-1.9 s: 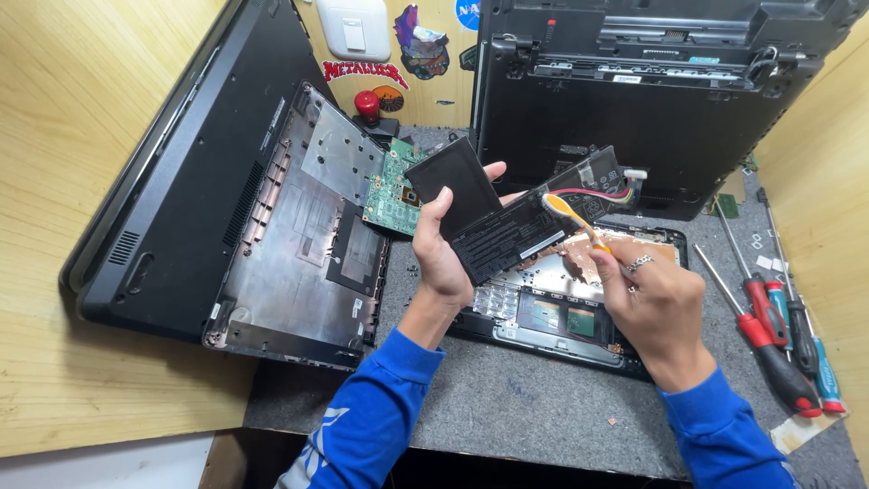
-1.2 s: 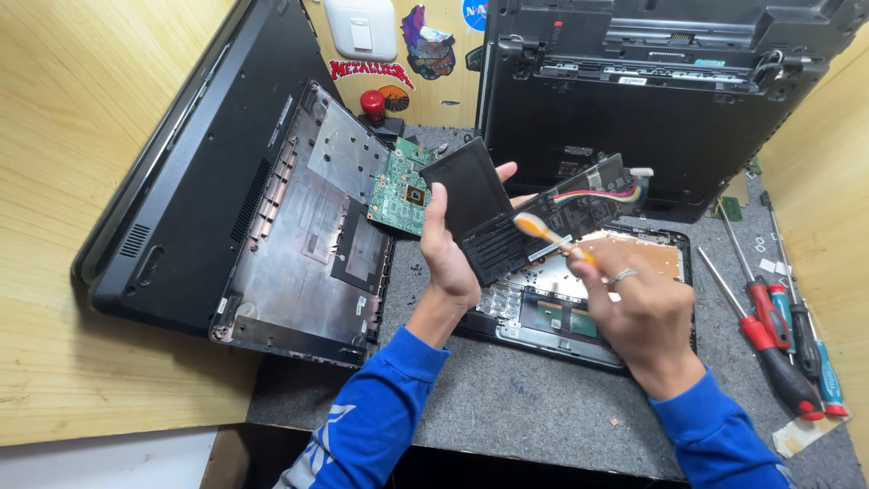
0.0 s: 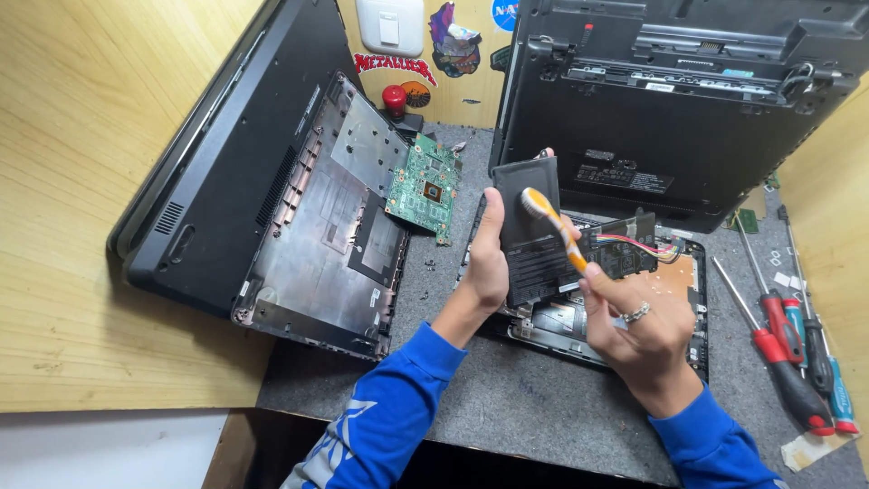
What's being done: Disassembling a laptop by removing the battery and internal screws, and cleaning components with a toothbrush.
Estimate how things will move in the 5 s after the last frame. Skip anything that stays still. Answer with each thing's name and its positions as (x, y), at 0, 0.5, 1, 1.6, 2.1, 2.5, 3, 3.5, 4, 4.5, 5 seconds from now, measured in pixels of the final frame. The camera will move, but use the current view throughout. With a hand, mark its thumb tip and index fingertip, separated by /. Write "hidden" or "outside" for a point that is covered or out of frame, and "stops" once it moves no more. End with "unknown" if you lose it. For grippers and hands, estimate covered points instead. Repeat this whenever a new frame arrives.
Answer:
black laptop battery with coloured wires: (559, 251) (564, 261) (501, 210) (515, 199) (522, 199) (523, 199) (498, 191) (382, 164) (390, 197) (360, 304) (367, 304)
orange and white toothbrush: (570, 247) (586, 246) (617, 230) (536, 281) (538, 277) (614, 241) (678, 199) (647, 196) (636, 203) (630, 208) (623, 208)
left hand: (491, 187)/(579, 217) (513, 196)/(584, 233) (426, 160)/(509, 172) (426, 171)/(458, 139) (439, 170)/(476, 144) (440, 172)/(478, 148) (409, 161)/(439, 131) (342, 159)/(353, 134) (358, 189)/(363, 167) (339, 330)/(329, 303) (344, 324)/(327, 396)
right hand: (594, 280)/(581, 277) (603, 277)/(593, 273) (625, 264)/(630, 262) (573, 303)/(554, 301) (588, 305)/(562, 302) (636, 264)/(638, 275) (680, 229)/(691, 226) (653, 226)/(655, 219) (649, 229)/(651, 220) (648, 232)/(651, 225) (642, 236)/(643, 226)

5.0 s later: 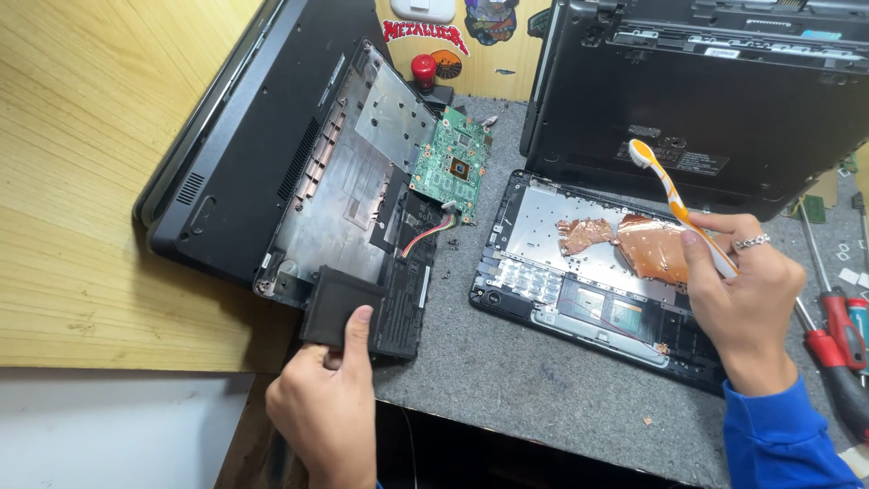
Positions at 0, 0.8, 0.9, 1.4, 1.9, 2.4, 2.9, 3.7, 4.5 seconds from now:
orange and white toothbrush: (676, 205) (687, 210) (671, 215) (729, 193) outside (825, 217) (829, 231) stops
large red and black screwdriver: (824, 350) (824, 350) (824, 350) (824, 350) (824, 350) (824, 350) (824, 350) (824, 350) (809, 377)
open laptop chassis with copper foil: (611, 276) (611, 276) (618, 275) (624, 273) (630, 269) stops
left hand: (366, 311)/(348, 382) (579, 277)/(566, 263) (576, 266)/(570, 226) (580, 242)/(575, 196) (608, 232)/(576, 194) (598, 234)/(578, 187) (592, 243)/(611, 208) (599, 245)/(615, 244) (594, 225)/(577, 225)
right hand: (693, 232)/(695, 221) (695, 235)/(699, 243) (674, 240)/(688, 239) (729, 224)/(725, 227) (853, 248)/outside (795, 253)/(807, 240) (801, 243)/(779, 232) (839, 285)/(825, 274) (795, 389)/(820, 394)

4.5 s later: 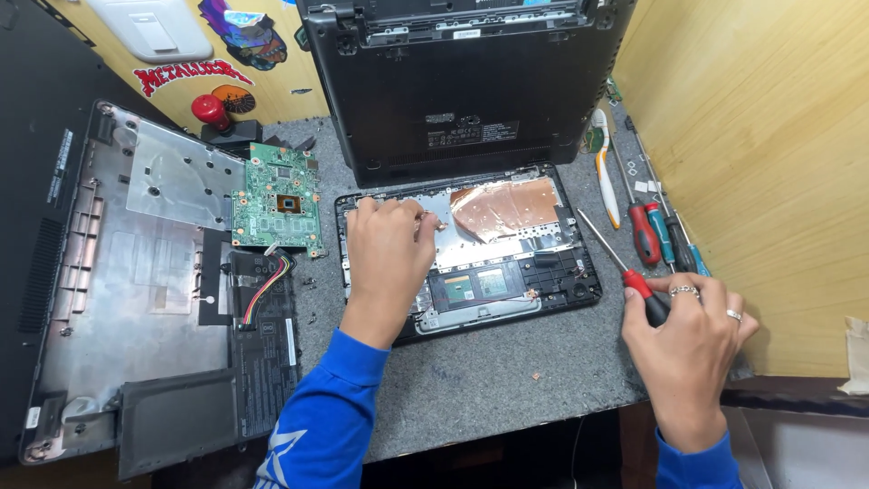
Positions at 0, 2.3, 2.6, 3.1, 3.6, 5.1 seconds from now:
large red and black screwdriver: (637, 285) (629, 267) (647, 255) (655, 250) (600, 190) (548, 206)
left hand: (432, 218)/(420, 222) (642, 336)/(667, 324) (354, 215)/(361, 206) (403, 227)/(406, 226) (479, 238)/(497, 218) (532, 243)/(549, 223)
right hand: (634, 297)/(651, 294) (631, 279)/(645, 261) (650, 266)/(662, 253) (672, 284)/(696, 272) (656, 113)/(669, 75) (566, 200)/(552, 117)

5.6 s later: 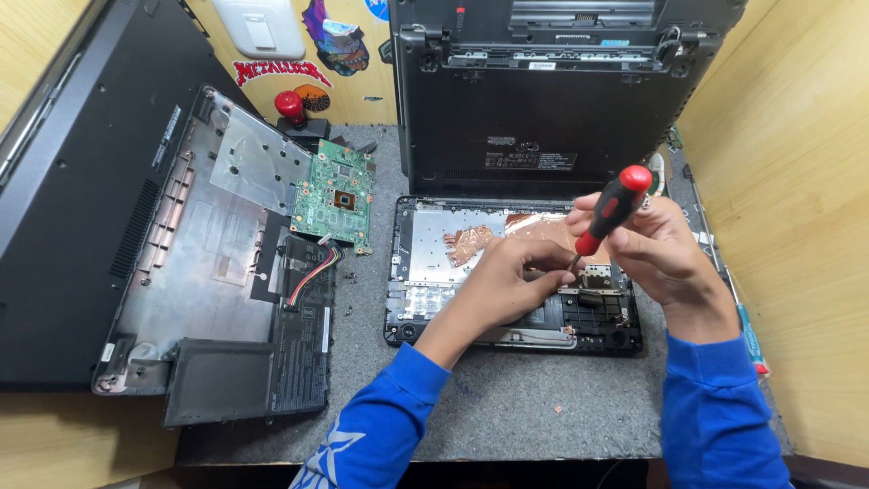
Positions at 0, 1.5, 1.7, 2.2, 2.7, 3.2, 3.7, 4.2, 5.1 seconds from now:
large red and black screwdriver: (589, 242) (594, 236) (626, 231) (619, 243) (613, 250) (611, 251) (633, 226) (650, 208) (640, 206)
left hand: (577, 278)/(581, 264) (473, 236)/(442, 217) (475, 220)/(450, 210) (599, 273)/(608, 268) (604, 287)/(593, 276) (606, 282)/(593, 279) (563, 292)/(570, 273) (563, 295)/(561, 289) (381, 275)/(370, 274)
right hand: (611, 237)/(583, 206) (597, 245)/(585, 227) (629, 249)/(615, 235) (616, 250)/(589, 232) (606, 264)/(603, 245) (615, 261)/(588, 224) (636, 232)/(620, 204) (655, 204)/(647, 176) (641, 192)/(632, 174)

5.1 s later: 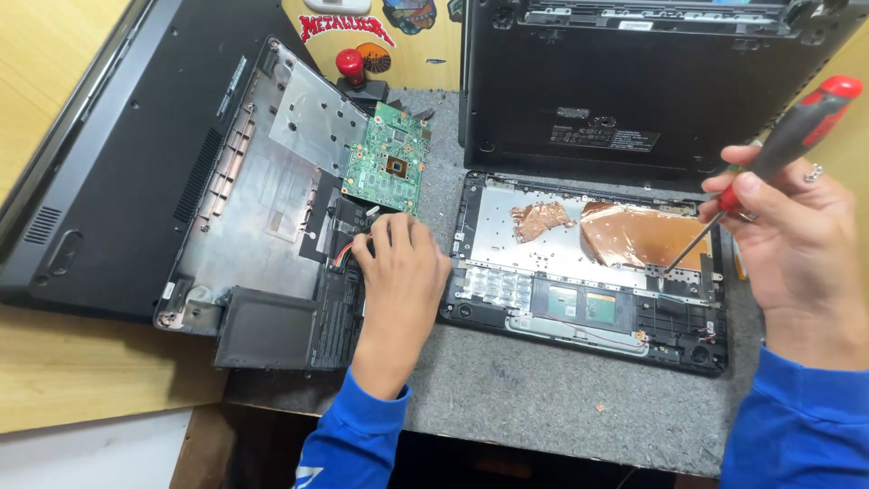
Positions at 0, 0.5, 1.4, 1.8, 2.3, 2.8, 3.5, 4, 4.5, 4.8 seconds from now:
large red and black screwdriver: (735, 197) (744, 190) (669, 219) (665, 237) (658, 250) (646, 258) (687, 232) (682, 231) (657, 236) (646, 238)
left hand: (429, 245)/(419, 243) (429, 249)/(446, 235) (615, 270)/(637, 266) (626, 271)/(648, 257) (629, 280)/(642, 268) (619, 286)/(619, 279) (656, 274)/(660, 258) (644, 273)/(657, 246) (644, 278)/(640, 248) (641, 280)/(647, 210)
right hand: (740, 181)/(731, 158) (758, 167)/(746, 150) (663, 212)/(677, 170) (670, 246)/(657, 201) (661, 268)/(628, 223) (629, 289)/(654, 249) (669, 255)/(648, 210) (647, 250)/(646, 183) (649, 246)/(641, 219) (652, 264)/(635, 232)

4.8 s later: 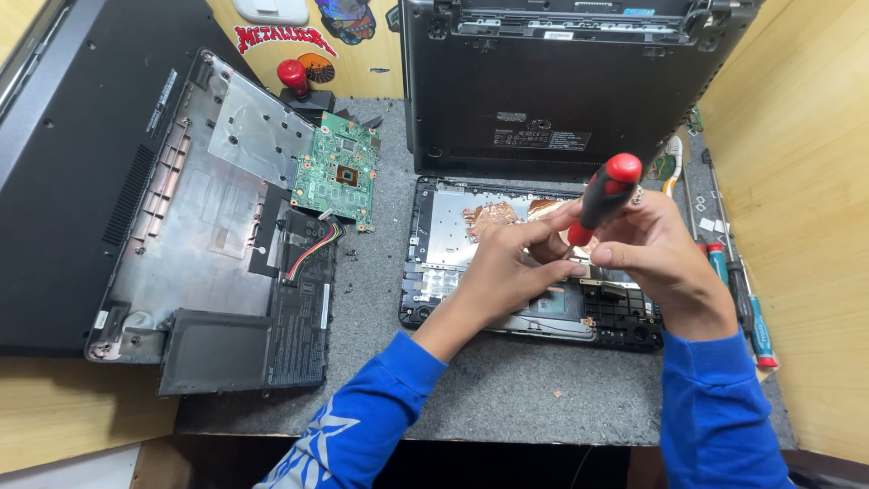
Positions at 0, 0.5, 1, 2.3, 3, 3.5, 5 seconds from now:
large red and black screwdriver: (581, 232) (629, 203) (644, 193) stops
left hand: (581, 272)/(582, 206) (550, 283)/(551, 275) (532, 278)/(550, 264) (544, 277)/(538, 274) (537, 274)/(544, 272) (534, 279)/(545, 267) (561, 272)/(537, 274)
right hand: (588, 256)/(572, 227) (641, 201)/(622, 168) (658, 183)/(640, 154) (664, 180)/(644, 153) (665, 178)/(644, 153) (657, 176)/(639, 154) (656, 178)/(638, 158)

